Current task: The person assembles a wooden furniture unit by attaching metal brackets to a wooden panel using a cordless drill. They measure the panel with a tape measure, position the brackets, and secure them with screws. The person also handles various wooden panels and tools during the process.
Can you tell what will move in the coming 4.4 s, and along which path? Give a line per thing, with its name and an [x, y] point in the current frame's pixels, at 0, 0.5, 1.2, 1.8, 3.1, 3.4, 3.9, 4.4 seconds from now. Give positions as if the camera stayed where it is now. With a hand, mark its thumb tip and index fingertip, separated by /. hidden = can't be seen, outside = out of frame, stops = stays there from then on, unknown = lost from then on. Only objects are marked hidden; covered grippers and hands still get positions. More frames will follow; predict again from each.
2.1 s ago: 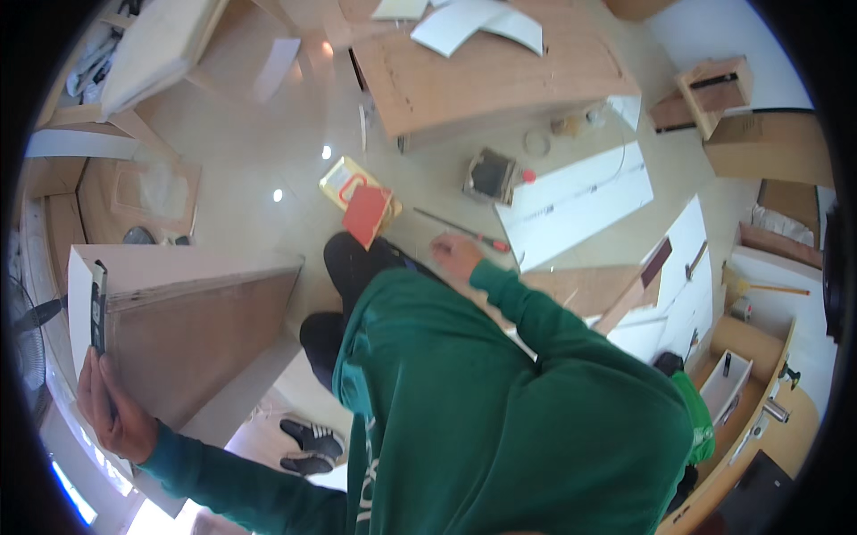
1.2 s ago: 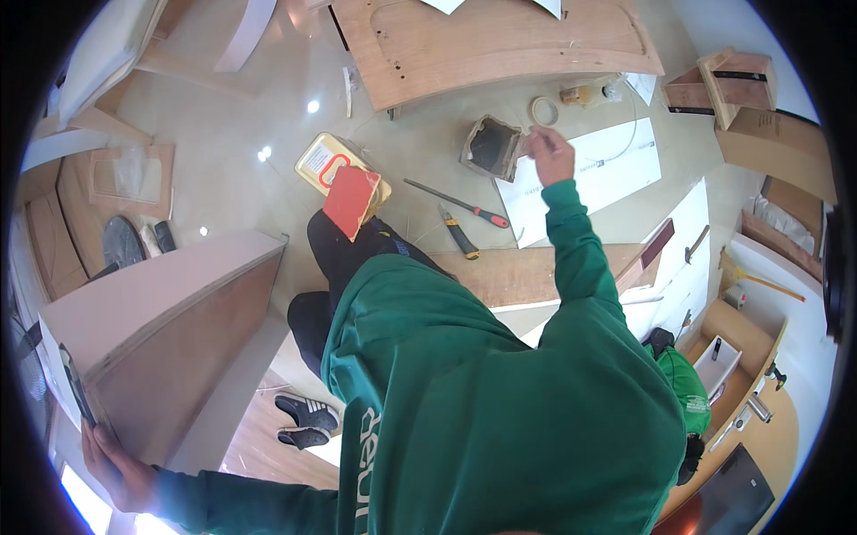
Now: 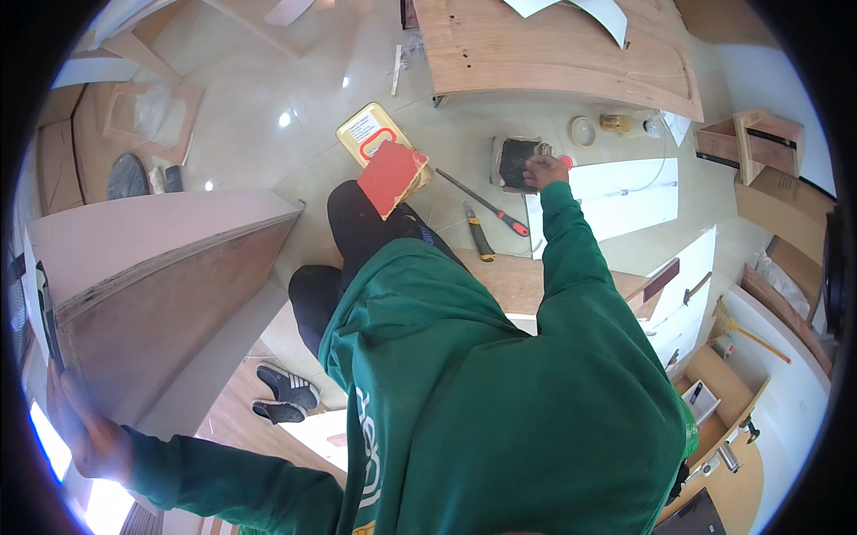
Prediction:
left hand: [65, 380]/[53, 363] [72, 380]/[58, 363] [72, 401]/[53, 405] [291, 362]/[300, 346] [286, 347]/[282, 344] [292, 340]/[285, 338] stops
right hand: [528, 162]/[527, 161] [539, 162]/[537, 158] [521, 193]/[515, 186] [326, 381]/[318, 387] [223, 253]/[223, 248] [203, 185]/[205, 177] [225, 160]/[222, 147] [213, 212]/[213, 206]

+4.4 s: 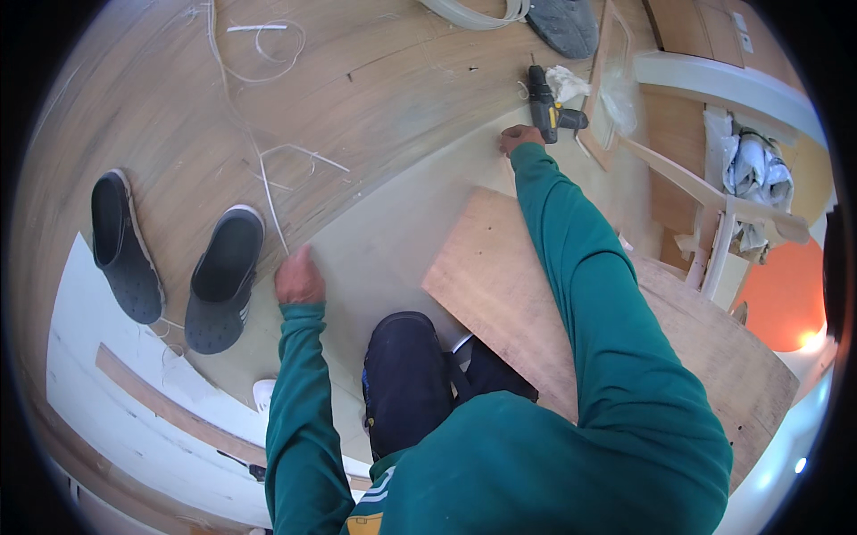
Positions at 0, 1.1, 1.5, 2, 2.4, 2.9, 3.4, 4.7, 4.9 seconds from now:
black and yellow cordless drill: [546, 108] [546, 108] [546, 108] [546, 108] [547, 111] [526, 115] [469, 127] [565, 500] [557, 498]
thin bent white edging scrap: [301, 151] [301, 151] [274, 189] [275, 192] [275, 192] [275, 192] [275, 192] hidden hidden
left hand: [307, 258]/[308, 244] [311, 265]/[311, 251] [309, 261]/[309, 246] [313, 259]/[305, 245] [309, 269]/[306, 250] [307, 267]/[308, 250] [297, 258]/[298, 239] [469, 386]/[475, 363] [480, 416]/[493, 398]
right hand: [502, 140]/[504, 138] [317, 99]/[317, 95] [283, 171]/[278, 165] [388, 88]/[387, 84] [561, 118]/[559, 99] [543, 135]/[530, 97] [496, 137]/[479, 109] [535, 485]/[555, 470] [531, 494]/[539, 475]

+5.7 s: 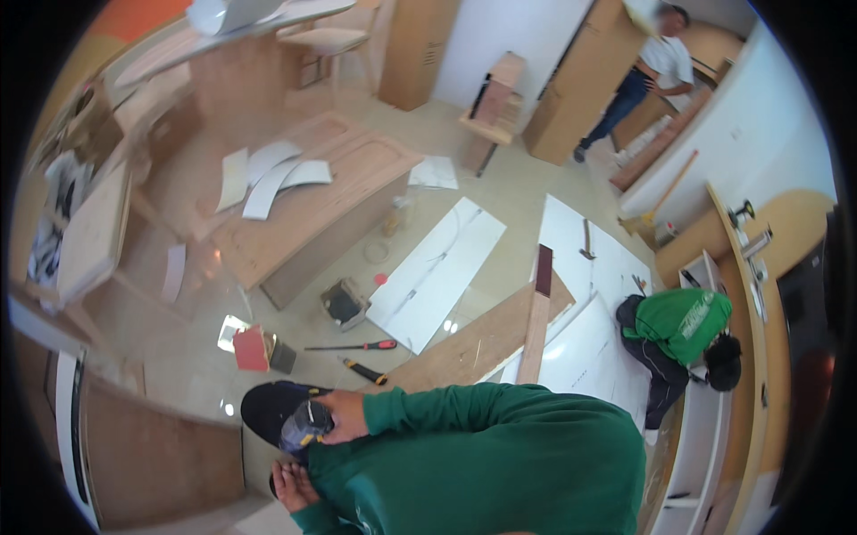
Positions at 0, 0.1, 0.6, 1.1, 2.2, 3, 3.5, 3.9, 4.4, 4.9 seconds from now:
black and yellow cordless drill: [308, 423] [310, 426] [311, 431] [304, 424] [303, 433] [309, 423] [313, 420] [307, 416] [287, 403] [287, 404]
left hand: [283, 473]/[274, 461] [288, 470]/[279, 457] [282, 462]/[280, 458] [285, 461]/[286, 455] [284, 458]/[286, 454] [261, 466]/[264, 457] [262, 469]/[263, 460] [249, 464]/[246, 458] [217, 447]/[209, 439] [221, 447]/[213, 437]
right hand: [329, 440]/[306, 418] [330, 441]/[306, 418] [332, 445]/[310, 425] [329, 442]/[313, 420] [329, 439]/[316, 425] [333, 433]/[314, 420] [336, 432]/[319, 418] [331, 433]/[316, 416] [310, 413]/[296, 402] [308, 411]/[295, 405]

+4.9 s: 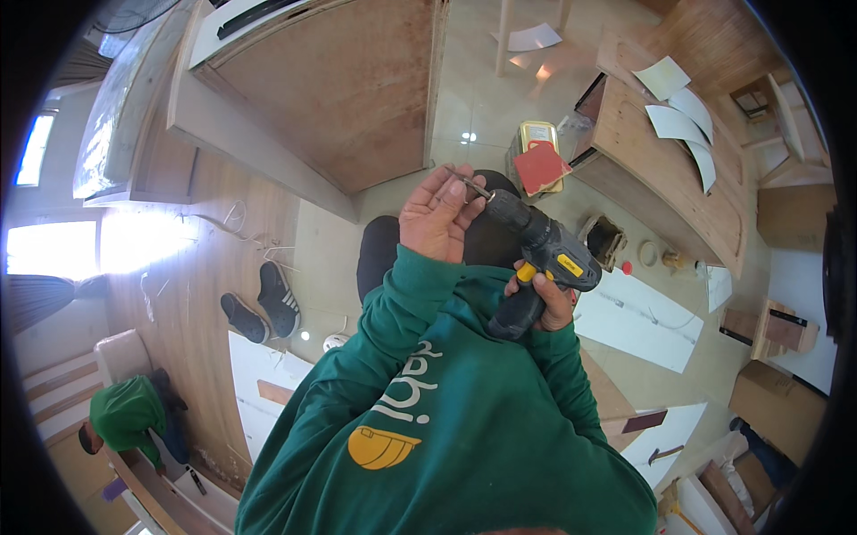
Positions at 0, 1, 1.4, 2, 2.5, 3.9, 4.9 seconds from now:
black metal drawer slide rail: [261, 12] [261, 12] [261, 12] [261, 12] [261, 12] [328, 12] [333, 14]
black and yellow cordless drill: [549, 258] [556, 247] [583, 259] [599, 264] [606, 249] [623, 143] [618, 128]
small dark screw: [453, 173] [474, 170] [522, 173] [575, 178] [579, 161] [534, 56] [521, 35]
left hand: [453, 186]/[451, 167] [450, 206]/[452, 202] [531, 167]/[528, 158] [589, 130]/[591, 119] [527, 147]/[527, 140] [304, 31]/[309, 7] [297, 36]/[303, 9]
right hand: [540, 278]/[531, 254] [554, 274]/[545, 250] [579, 281]/[568, 260] [587, 275]/[585, 262] [597, 263]/[594, 248] [623, 170]/[602, 149] [620, 151]/[593, 133]

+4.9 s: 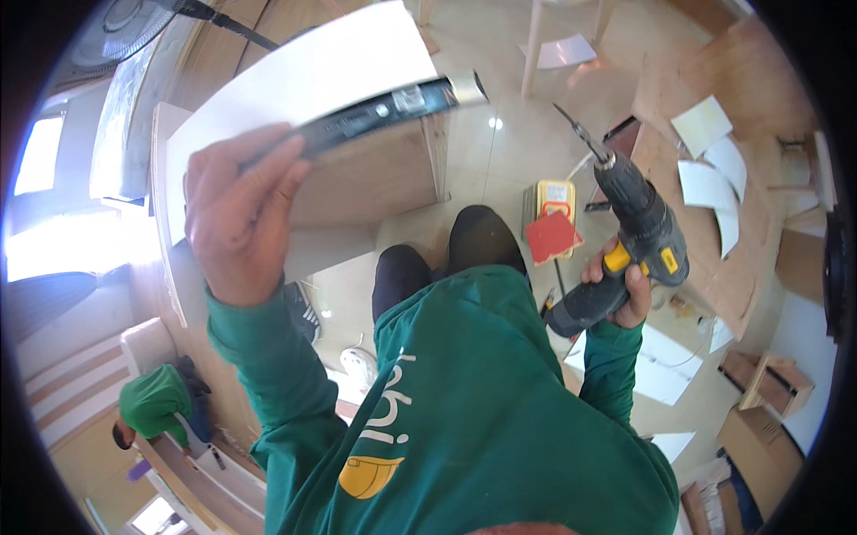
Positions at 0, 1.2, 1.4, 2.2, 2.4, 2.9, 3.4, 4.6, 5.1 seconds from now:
black metal drawer slide rail: [335, 130] [320, 51] [323, 46] [380, 54] [599, 243] [638, 196] [663, 179] [657, 187] [657, 187]
black and yellow cordless drill: [640, 238] [604, 346] [616, 341] [672, 267] [671, 278] [664, 300] [661, 298] [697, 221] [703, 228]
small dark screw: [558, 108] [565, 246] [593, 239] [663, 206] [666, 207] hidden hidden hidden hidden
left hand: [296, 169]/[297, 139] [291, 98]/[293, 76] [286, 90]/[287, 68] [337, 127]/[337, 86] [584, 266]/[600, 232] [659, 191]/[652, 207] [664, 203]/[653, 205] [356, 297]/[358, 293] [338, 272]/[350, 264]
right hand: [633, 271]/[614, 233] [592, 368]/[593, 342] [606, 359]/[607, 334] [662, 261]/[664, 259] [660, 273]/[662, 270] [656, 303]/[658, 297] [653, 300]/[655, 296] [709, 217]/[718, 230] [552, 123]/[553, 99]

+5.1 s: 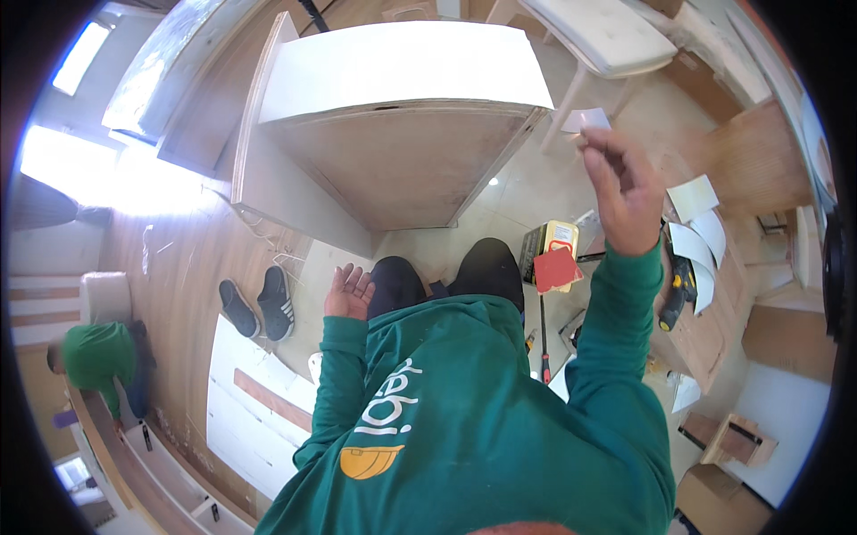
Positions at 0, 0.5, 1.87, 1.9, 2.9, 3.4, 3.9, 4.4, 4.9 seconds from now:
black metal drawer slide rail: [645, 245] [645, 245] [545, 229] [535, 227] [457, 57] [460, 61] [525, 104] [624, 276] [654, 254]
left hand: [337, 268]/[350, 264] [385, 309]/[383, 303] [586, 212]/[587, 179] [583, 210]/[586, 179] [490, 81]/[497, 54] [500, 87]/[507, 59] [524, 116]/[548, 84] [506, 324]/[516, 289] [347, 289]/[364, 286]
right hand: [588, 158]/[591, 141] [610, 269]/[610, 266] [568, 269]/[541, 246] [556, 265]/[529, 239] [472, 284]/[473, 279] [465, 279]/[465, 272] [513, 264]/[510, 237] [659, 287]/[655, 280] [629, 263]/[630, 256]

